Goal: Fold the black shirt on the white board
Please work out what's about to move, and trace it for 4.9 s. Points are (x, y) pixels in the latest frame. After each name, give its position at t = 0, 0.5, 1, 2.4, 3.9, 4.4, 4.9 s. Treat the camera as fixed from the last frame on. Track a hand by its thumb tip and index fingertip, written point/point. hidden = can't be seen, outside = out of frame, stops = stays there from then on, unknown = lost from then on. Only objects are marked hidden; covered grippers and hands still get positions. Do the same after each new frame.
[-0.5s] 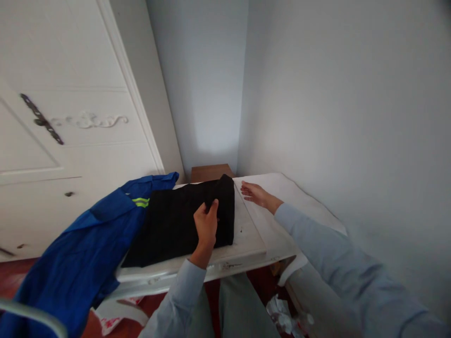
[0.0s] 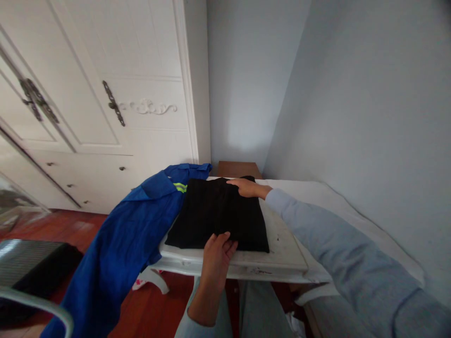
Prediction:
black shirt: (218, 214) (217, 215) (220, 215) (221, 215) (226, 217) (229, 215) (255, 206)
left hand: (229, 233)/(222, 234) (239, 221)/(242, 212) (261, 236)/(266, 234) (251, 224)/(254, 216) unknown
right hand: (235, 191)/(224, 189) (237, 190)/(236, 195) (251, 197)/(243, 203) (274, 192)/(278, 201) (244, 187)/(244, 187) (245, 182)/(242, 180) (279, 174)/(270, 167)

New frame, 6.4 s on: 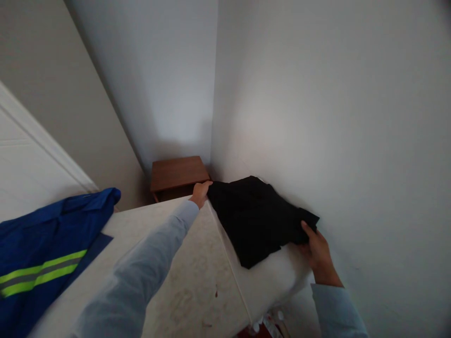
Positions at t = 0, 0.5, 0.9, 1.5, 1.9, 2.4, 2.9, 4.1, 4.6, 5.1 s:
black shirt: (257, 216) (260, 215) (262, 216) (255, 220) (258, 224) (261, 231) (265, 240) (263, 255) (259, 239) (264, 242)
left hand: (212, 181)/(209, 182) (237, 242)/(233, 241) (246, 237)/(242, 244) (240, 249)/(233, 246) (236, 256)/(225, 247) (234, 228)/(231, 229) outside (215, 225)/(210, 213) (215, 206)/(212, 204) (228, 220)/(238, 213)
right hand: (299, 221)/(300, 220) (278, 231)/(283, 228) unknown

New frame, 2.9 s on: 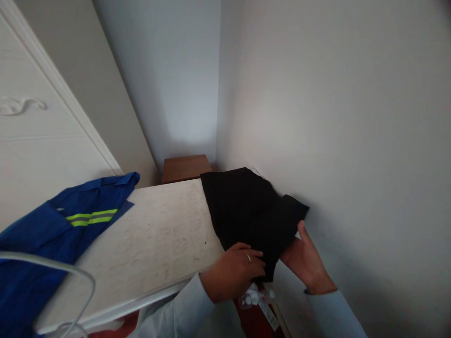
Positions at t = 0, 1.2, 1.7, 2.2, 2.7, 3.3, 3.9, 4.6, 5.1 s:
black shirt: (248, 212) (245, 222) (245, 214) (248, 215) (247, 217) (247, 215) (245, 210) (246, 213) (247, 216)
left hand: (257, 280)/(267, 281) (209, 199)/(206, 191) (211, 187)/(209, 187) (220, 197)/(228, 192) (218, 195)/(217, 186) (209, 182)/(215, 189) (212, 188)/(211, 182) (213, 188)/(208, 179) (218, 191)/(216, 186)
right hand: (295, 219)/(278, 223) (290, 236)/(296, 233) (238, 173)/(244, 166) (238, 179)/(229, 164) (226, 180)/(218, 182) (234, 187)/(230, 183) (231, 174)/(235, 173) (229, 172)/(228, 171) (238, 171)/(241, 169)

